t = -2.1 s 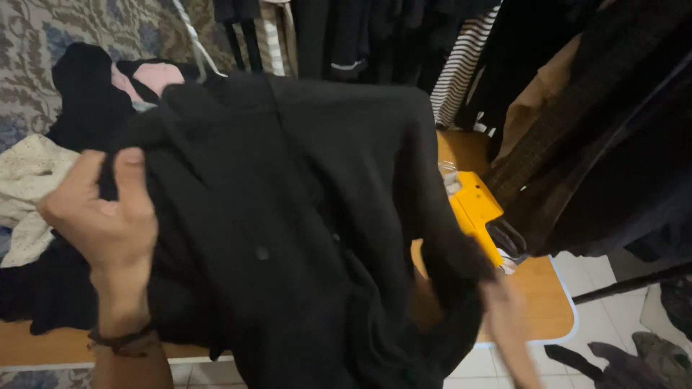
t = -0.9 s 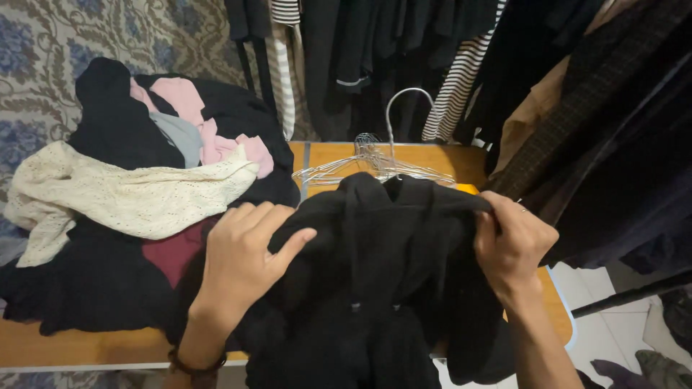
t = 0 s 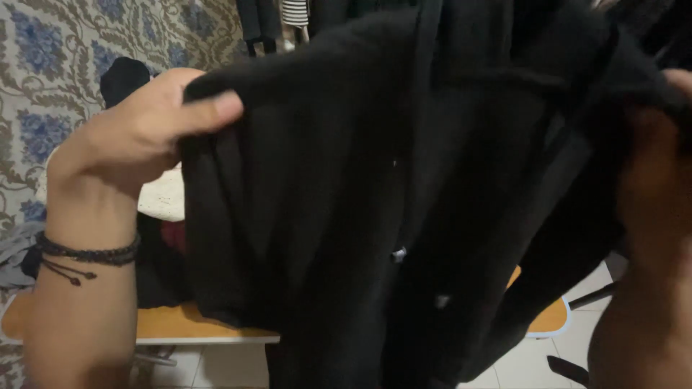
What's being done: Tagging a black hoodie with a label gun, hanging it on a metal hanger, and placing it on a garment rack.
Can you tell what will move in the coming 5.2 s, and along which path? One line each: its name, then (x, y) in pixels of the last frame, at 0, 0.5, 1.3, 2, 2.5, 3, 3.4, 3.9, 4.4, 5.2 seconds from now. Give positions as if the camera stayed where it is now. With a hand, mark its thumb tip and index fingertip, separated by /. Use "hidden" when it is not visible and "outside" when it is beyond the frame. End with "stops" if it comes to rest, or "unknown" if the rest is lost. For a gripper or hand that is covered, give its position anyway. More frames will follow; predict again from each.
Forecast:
black hoodie: (400, 194) (389, 269) (395, 203) (383, 139) outside hidden hidden outside outside outside
metal wire hanger: (406, 139) (414, 129) (407, 99) (420, 116) outside hidden hidden outside outside hidden
bunch of black shirts: (367, 60) (367, 60) (367, 60) (367, 60) (367, 60) (367, 60) (367, 60) (367, 60) outside outside
left hand: (230, 129)/(248, 132) (300, 194)/(296, 173) (306, 145)/(292, 147) unknown
right hand: (648, 123)/(628, 113) (496, 176)/(500, 167) (491, 158)/(493, 139) (566, 151)/(555, 112) outside unknown

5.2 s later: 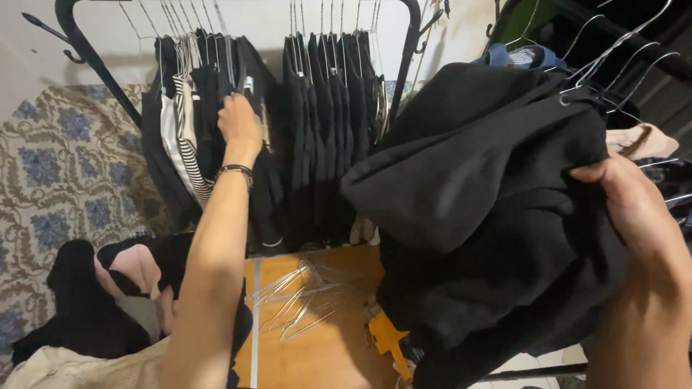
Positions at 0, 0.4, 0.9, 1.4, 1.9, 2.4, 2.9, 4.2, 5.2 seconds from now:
black hoodie: (497, 216) (494, 213) (494, 215) (508, 227) (501, 226) (482, 219) (404, 163) (350, 128) (357, 118)
metal wire hanger: (592, 65) (593, 73) (590, 72) (594, 90) (581, 93) (514, 74) (418, 21) (368, 22) (364, 21)
black-and-white striped top: (380, 121) (380, 121) (380, 121) (380, 121) (380, 121) (380, 121) (380, 121) (380, 121) (342, 126)
bunch of black shirts: (257, 151) (252, 137) (266, 157) (261, 138) stops
bunch of black tops: (346, 119) (346, 119) (346, 119) (355, 130) (368, 130) (330, 128) (316, 120) (298, 108) (293, 123)
left hand: (249, 111)/(243, 102) (325, 108)/(302, 104) (262, 108)/(246, 108) (335, 118)/(328, 89) (389, 110)/(366, 80) (332, 107)/(330, 83) (327, 108)/(323, 92) (333, 116)/(327, 96) (313, 121)/(300, 101)
right hand: (584, 169)/(564, 156) (581, 175)/(562, 160) (583, 179)/(562, 164) (582, 194)/(560, 166) (568, 194)/(545, 160) (520, 168)/(498, 141) (431, 71)/(423, 69) (357, 95)/(381, 80) (367, 102)/(369, 104)

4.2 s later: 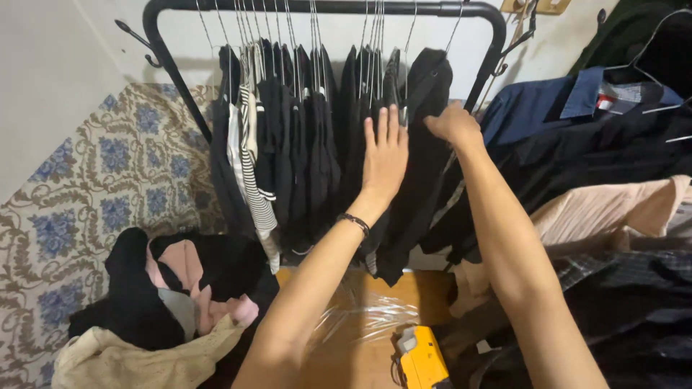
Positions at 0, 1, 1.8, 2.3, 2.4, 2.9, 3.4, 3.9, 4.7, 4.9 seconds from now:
black hoodie: (419, 162) (436, 177) stops
black-and-white striped top: (394, 92) (409, 157) (409, 171) stops
bunch of black tops: (368, 140) (361, 156) (357, 158) (388, 148) (395, 148) (398, 152) (396, 152) (396, 156) (391, 156) (392, 160)
left hand: (401, 144)/(397, 122) (378, 149)/(367, 125) (357, 163)/(352, 142) (390, 149)/(389, 126) (394, 151)/(395, 128) (352, 153)/(357, 122) (366, 158)/(367, 133) (350, 152)/(351, 135) (356, 147)/(354, 117) (341, 143)/(330, 116)
right hand: (427, 118)/(455, 103) (438, 129)/(440, 130) (436, 136)/(445, 130) (397, 122)/(411, 123) (400, 121)/(410, 125) (427, 124)/(431, 123) (396, 128)/(400, 129) (366, 127)/(379, 120) (379, 129)/(391, 133) (375, 145)/(396, 138)

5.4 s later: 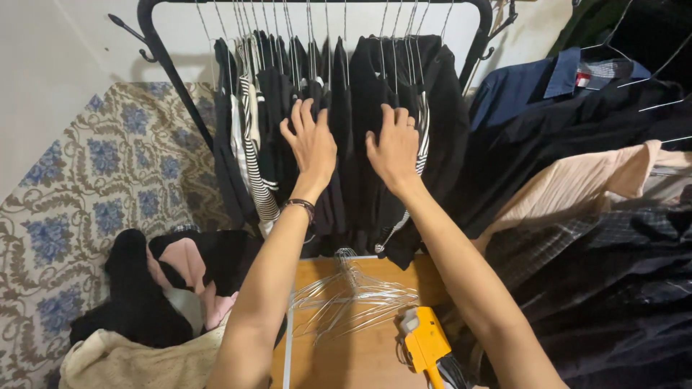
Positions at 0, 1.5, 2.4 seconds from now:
left hand: (328, 129)/(323, 109) (352, 137)/(348, 113) (333, 221)/(321, 198)
right hand: (370, 132)/(386, 104) (363, 125)/(367, 134) (360, 252)/(366, 234)

